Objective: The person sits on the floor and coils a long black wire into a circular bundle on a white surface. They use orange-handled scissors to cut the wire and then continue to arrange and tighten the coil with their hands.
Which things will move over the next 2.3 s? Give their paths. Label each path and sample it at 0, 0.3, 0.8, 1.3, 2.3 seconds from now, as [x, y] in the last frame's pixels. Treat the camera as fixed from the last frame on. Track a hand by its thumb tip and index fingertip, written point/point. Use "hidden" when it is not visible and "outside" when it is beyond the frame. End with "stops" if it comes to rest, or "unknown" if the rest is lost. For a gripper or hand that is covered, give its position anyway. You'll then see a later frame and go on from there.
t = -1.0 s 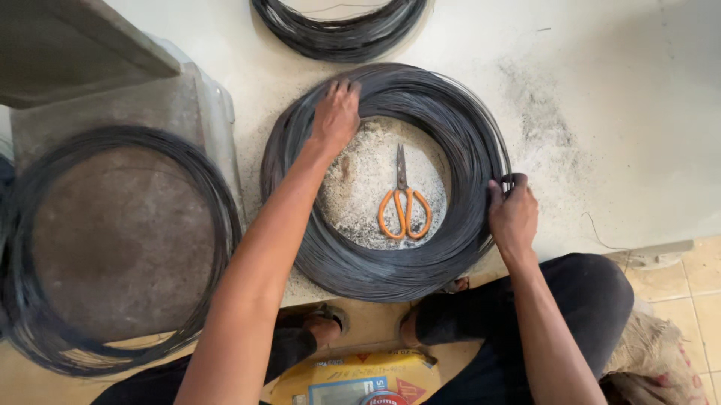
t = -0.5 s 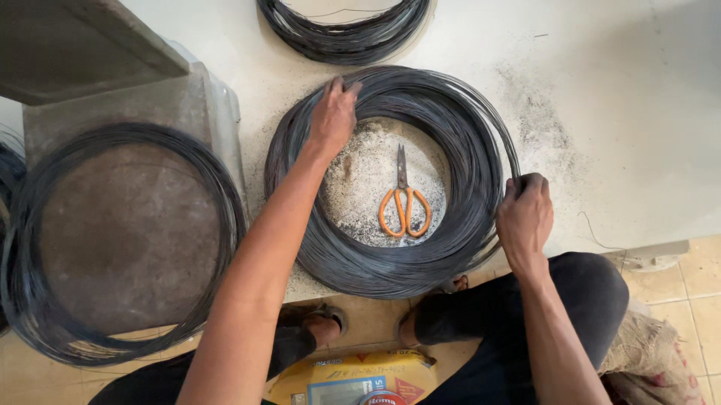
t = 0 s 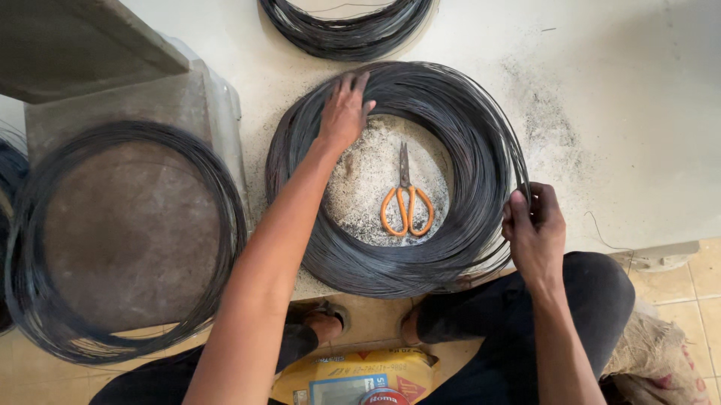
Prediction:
left hand: [373, 102]/[365, 71] [382, 93]/[380, 70] [397, 77]/[389, 65] [428, 156]/[417, 107] [446, 275]/[455, 274]
right hand: [515, 194]/[513, 199] [512, 198]/[513, 206] [517, 198]/[519, 205] [520, 175]/[515, 174] [507, 235]/[467, 223]

